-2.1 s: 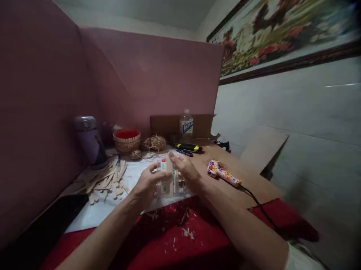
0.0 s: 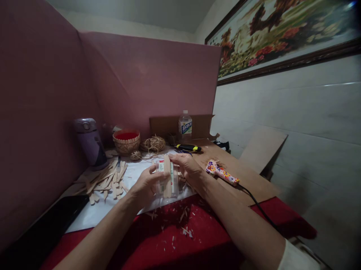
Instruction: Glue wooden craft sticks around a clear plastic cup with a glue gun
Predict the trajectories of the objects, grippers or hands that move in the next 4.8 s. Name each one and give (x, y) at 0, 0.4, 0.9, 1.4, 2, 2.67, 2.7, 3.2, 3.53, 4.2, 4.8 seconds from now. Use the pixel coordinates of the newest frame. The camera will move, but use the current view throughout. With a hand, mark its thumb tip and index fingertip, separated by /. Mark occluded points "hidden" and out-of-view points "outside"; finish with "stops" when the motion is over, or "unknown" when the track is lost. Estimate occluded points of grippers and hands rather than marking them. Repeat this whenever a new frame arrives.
clear plastic cup with label: (166, 178) (167, 179) (169, 181) (166, 179) (170, 170) (171, 170) (171, 170) (169, 166) (169, 164) (170, 166) (172, 167)
wooden craft stick: (166, 176) (167, 177) (169, 180) (167, 179) (171, 170) (172, 169) stops
wooden craft stick: (169, 176) (170, 177) (172, 180) (170, 179) (175, 172) (176, 172) (177, 172) (176, 169) (176, 168) (176, 170) (177, 171)
left hand: (172, 173)/(170, 164) (172, 174)/(171, 166) (173, 176)/(170, 166) (170, 172)/(164, 162) (166, 163)/(169, 162) (174, 175)/(168, 163) (174, 175)/(168, 163) (176, 177)/(167, 160) (174, 173)/(168, 158) (171, 171)/(168, 160) (168, 165)/(172, 162)
right hand: (168, 155)/(168, 161) (173, 147)/(169, 159) (168, 156)/(167, 160) unknown

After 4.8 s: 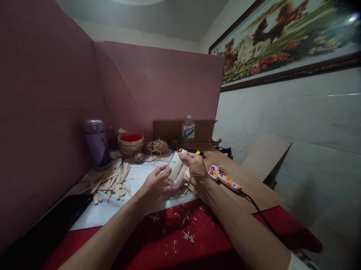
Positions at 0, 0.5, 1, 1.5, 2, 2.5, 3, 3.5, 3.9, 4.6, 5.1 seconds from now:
clear plastic cup with label: (176, 170) (171, 170) (169, 168) (170, 167) (175, 175) (175, 176) (175, 174) (176, 175) (178, 175) (177, 176) (174, 176)
wooden craft stick: (177, 170) (172, 169) (170, 165) (171, 165) (175, 170) (173, 171) (173, 170) (175, 169) (177, 170) (178, 170) (174, 170)
wooden craft stick: (180, 174) (176, 174) (174, 170) (175, 170) (178, 170) (177, 170) (177, 169) (178, 169) (180, 170) (181, 171) (177, 171)
left hand: (172, 168)/(175, 165) (174, 171)/(168, 164) (170, 171)/(168, 163) (172, 170)/(170, 164) (180, 177)/(178, 174) (181, 178)/(181, 177) (183, 178)/(177, 174) (183, 178)/(176, 171) (184, 181)/(177, 172) (184, 180)/(174, 174) (180, 177)/(164, 159)
right hand: (178, 154)/(181, 159) (176, 153)/(177, 161) (186, 145)/(181, 157) (179, 151)/(181, 158) (178, 155)/(179, 159) (178, 154)/(179, 159) (179, 154)/(179, 158) (180, 152)/(180, 158) (182, 149)/(178, 157) (180, 150)/(180, 157) (178, 156)/(177, 160)

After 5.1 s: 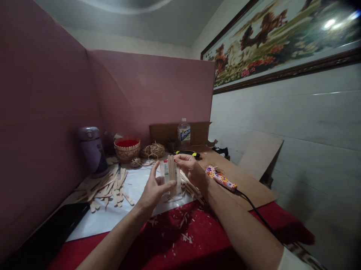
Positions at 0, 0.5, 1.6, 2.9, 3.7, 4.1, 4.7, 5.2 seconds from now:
left hand: (177, 179)/(161, 162) (176, 182)/(166, 158) (176, 182)/(169, 161) (176, 184)/(169, 161) (175, 181)/(166, 161) (174, 182)/(166, 161) (175, 183)/(169, 162) (176, 178)/(158, 161)
right hand: (174, 159)/(173, 163) (173, 160)/(172, 164) (169, 162)/(173, 167) stops

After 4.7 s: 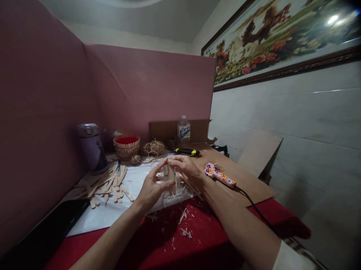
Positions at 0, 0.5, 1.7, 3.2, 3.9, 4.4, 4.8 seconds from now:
clear plastic cup with label: (170, 179) (169, 177) (169, 179) (157, 163) (158, 163) stops
wooden craft stick: (170, 176) (171, 176) (171, 181) (156, 162) (158, 163) (162, 159) (161, 159)
wooden craft stick: (173, 176) (174, 176) (175, 180) (157, 159) (158, 160) (162, 163) (161, 162)
left hand: (175, 179)/(169, 159) (176, 175)/(158, 158) (170, 170)/(164, 169) (154, 158)/(151, 158) (158, 159)/(158, 158) (155, 158)/(157, 165) (152, 157)/(151, 169)
right hand: (167, 161)/(170, 165) (169, 159)/(170, 162) (162, 159)/(164, 160) (164, 161)/(166, 151) (167, 160)/(168, 150) stops

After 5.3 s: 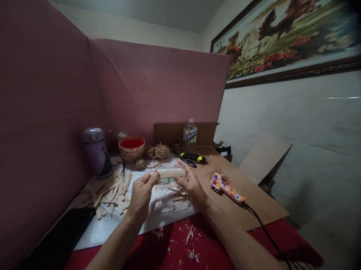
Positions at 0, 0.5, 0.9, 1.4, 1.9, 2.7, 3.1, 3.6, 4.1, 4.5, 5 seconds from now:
clear plastic cup with label: (168, 178) (166, 176) (150, 171) (153, 166) (167, 183) (172, 179) (172, 180) (171, 185) (168, 193) stops
wooden craft stick: (169, 173) (166, 170) (150, 165) (152, 161) (169, 177) (178, 176) (178, 182) (178, 191) (181, 196) stops
wooden craft stick: (169, 175) (168, 176) (174, 170) hidden hidden hidden hidden hidden hidden hidden hidden
left hand: (160, 172)/(158, 182) (159, 172)/(156, 182) (142, 168)/(143, 174) (141, 164)/(143, 170) (162, 174)/(163, 181) (172, 169)/(172, 177) (174, 175)/(171, 166) (174, 177)/(167, 165) (172, 178)/(169, 177) (170, 175)/(171, 180) (156, 166)/(156, 173)
right hand: (175, 174)/(177, 160) (178, 170)/(180, 176) (181, 169)/(183, 176) (180, 174)/(185, 180) (167, 187)/(164, 173) (173, 177)/(173, 169) (174, 177)/(174, 180) (176, 173)/(177, 179) (173, 176)/(176, 184) stops

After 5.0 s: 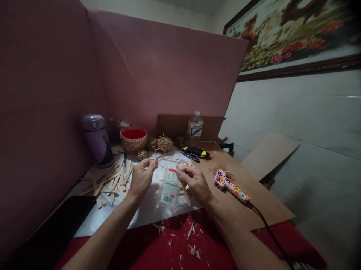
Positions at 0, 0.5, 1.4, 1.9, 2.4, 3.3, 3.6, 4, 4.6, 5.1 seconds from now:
clear plastic cup with label: (170, 186) (174, 183) (178, 174) (178, 174) (184, 168) (173, 180) (173, 182) (173, 180) (172, 181) (175, 179)
wooden craft stick: (186, 192) (189, 191) (191, 187) (190, 187) (198, 181) hidden hidden hidden hidden hidden
left hand: (159, 159)/(158, 165) (178, 174)/(177, 166) (178, 179)/(178, 180) (175, 177)/(175, 182) (161, 164)/(161, 170) (177, 170)/(170, 157) (177, 172)/(171, 157) (170, 166)/(174, 159) (170, 165)/(173, 159) (170, 171)/(171, 172)
right hand: (176, 170)/(178, 179) (180, 167)/(182, 176) (186, 162)/(187, 172) (185, 162)/(186, 171) (195, 155)/(195, 165) (188, 160)/(184, 166) (181, 166)/(185, 171) (184, 164)/(186, 175) (183, 165)/(183, 174) (185, 163)/(184, 171)

